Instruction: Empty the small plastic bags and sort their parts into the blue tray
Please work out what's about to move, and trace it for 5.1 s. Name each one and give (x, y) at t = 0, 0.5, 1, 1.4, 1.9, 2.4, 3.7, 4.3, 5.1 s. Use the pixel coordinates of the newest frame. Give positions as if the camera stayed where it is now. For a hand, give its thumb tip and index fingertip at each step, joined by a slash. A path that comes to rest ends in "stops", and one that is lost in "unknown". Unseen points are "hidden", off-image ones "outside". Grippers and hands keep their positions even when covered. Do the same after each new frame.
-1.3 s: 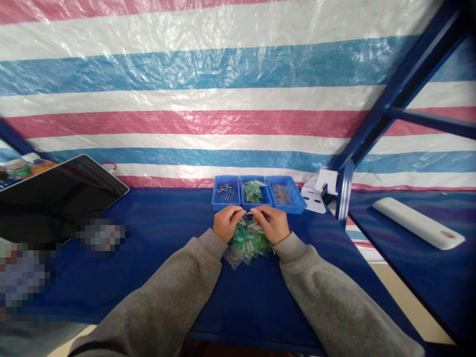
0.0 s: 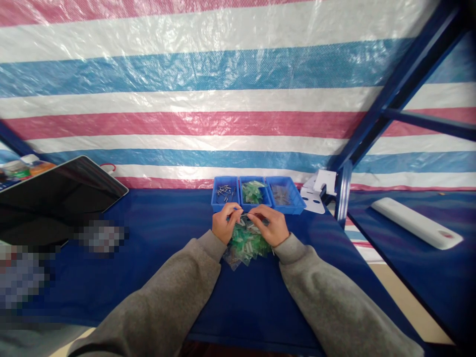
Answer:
left hand: (241, 212)/(241, 210) (243, 212)/(243, 221) (241, 212)/(246, 210) (240, 211)/(242, 210) (242, 214)/(243, 211) (242, 212)/(244, 216) (244, 213)/(243, 214) (246, 215)/(245, 211) (244, 213)/(247, 212)
right hand: (250, 217)/(248, 218) (254, 213)/(251, 215) (254, 213)/(252, 220) (259, 210)/(253, 208) (251, 217)/(251, 219) (253, 214)/(251, 215) (254, 214)/(250, 211) (254, 213)/(252, 216) (257, 210)/(254, 215)

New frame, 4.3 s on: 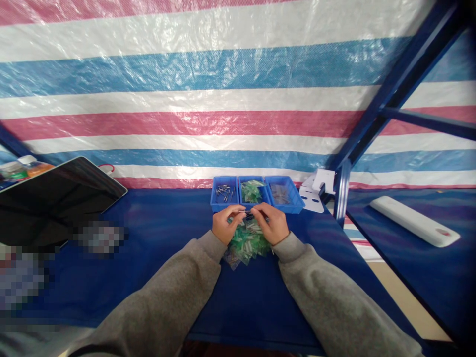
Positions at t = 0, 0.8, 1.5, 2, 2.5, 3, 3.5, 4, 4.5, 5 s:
left hand: (245, 214)/(244, 210) (243, 212)/(246, 211) (244, 213)/(245, 208) (246, 213)/(247, 220) (241, 213)/(242, 218) (243, 212)/(245, 214) (244, 214)/(248, 215) (227, 195)/(232, 187) (234, 210)/(238, 209) (237, 214)/(242, 214)
right hand: (253, 212)/(251, 215) (256, 209)/(253, 214) (252, 213)/(250, 215) (252, 214)/(253, 217) (257, 209)/(255, 217) (254, 213)/(249, 210) (255, 210)/(256, 221) (256, 209)/(256, 218) (251, 222)/(253, 215) (253, 224)/(254, 217)

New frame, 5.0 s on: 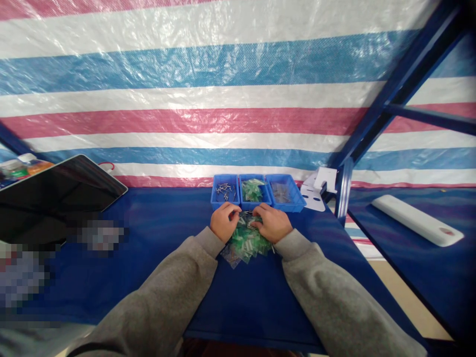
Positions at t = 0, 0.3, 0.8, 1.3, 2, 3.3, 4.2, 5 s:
left hand: (237, 213)/(242, 213) (246, 213)/(247, 204) (247, 213)/(246, 214) (244, 212)/(245, 215) (237, 209)/(239, 201) (238, 207)/(238, 205) (239, 207)/(243, 211) (245, 211)/(245, 208)
right hand: (253, 223)/(254, 216) (250, 213)/(254, 212) (254, 211)/(252, 210) (251, 213)/(252, 213) (251, 212)/(258, 221) (257, 213)/(248, 203) (255, 211)/(251, 210) (256, 210)/(252, 209)

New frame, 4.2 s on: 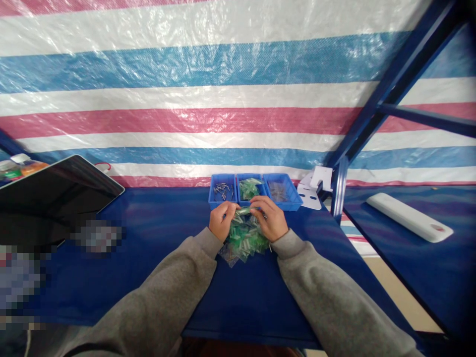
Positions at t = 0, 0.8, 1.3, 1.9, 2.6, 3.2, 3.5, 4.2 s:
left hand: (237, 207)/(241, 210) (242, 211)/(243, 208) (241, 209)/(236, 203) (242, 210)/(241, 208) (242, 211)/(239, 206) (238, 208)/(241, 207) (241, 209)/(236, 202) (240, 208)/(234, 202)
right hand: (253, 211)/(249, 210) (254, 210)/(249, 208) (258, 209)/(250, 200) (253, 211)/(249, 207) (251, 212)/(248, 210) (253, 210)/(251, 210) (256, 209)/(250, 203) (256, 210)/(249, 199)

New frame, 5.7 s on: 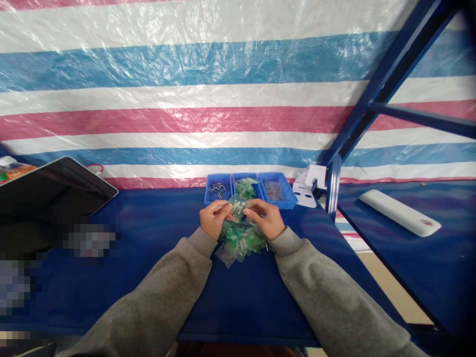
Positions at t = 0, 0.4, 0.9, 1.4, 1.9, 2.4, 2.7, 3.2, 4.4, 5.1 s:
small clear bag of green parts: (238, 208) (239, 209) (239, 209) (244, 202) (245, 190) stops
left hand: (233, 208)/(232, 206) (234, 209)/(231, 213) (234, 209)/(231, 212) (223, 202)/(225, 198) (223, 202)/(224, 200) (227, 205)/(229, 203) (238, 212)/(240, 206) (237, 211)/(237, 211) (238, 213)/(239, 210) (238, 213)/(239, 215)
right hand: (245, 211)/(244, 208) (248, 208)/(249, 214) (246, 210)/(250, 217) (252, 204)/(252, 209) (253, 207)/(252, 207) (248, 210)/(246, 210) (253, 204)/(252, 205) (250, 206)/(249, 208) (247, 210)/(251, 225) (245, 212)/(248, 223)

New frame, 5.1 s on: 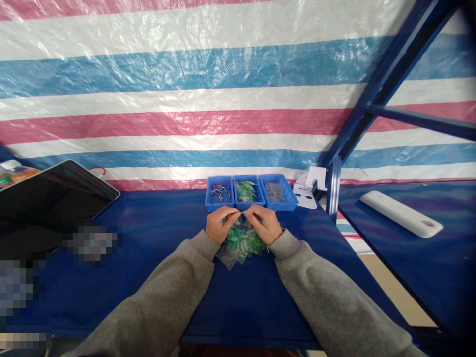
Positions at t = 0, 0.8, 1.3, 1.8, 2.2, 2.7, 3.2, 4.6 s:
left hand: (239, 216)/(240, 217) (239, 215)/(240, 211) (238, 215)/(236, 209) (234, 211)/(235, 221) (238, 215)/(240, 214) (234, 211)/(239, 206) (235, 212)/(240, 208) (215, 185)/(217, 183)
right hand: (246, 215)/(249, 225) (252, 208)/(250, 214) (247, 214)/(245, 218) (247, 213)/(244, 215) (245, 214)/(246, 223) (248, 211)/(248, 218) (249, 210)/(249, 218) (248, 213)/(245, 215)

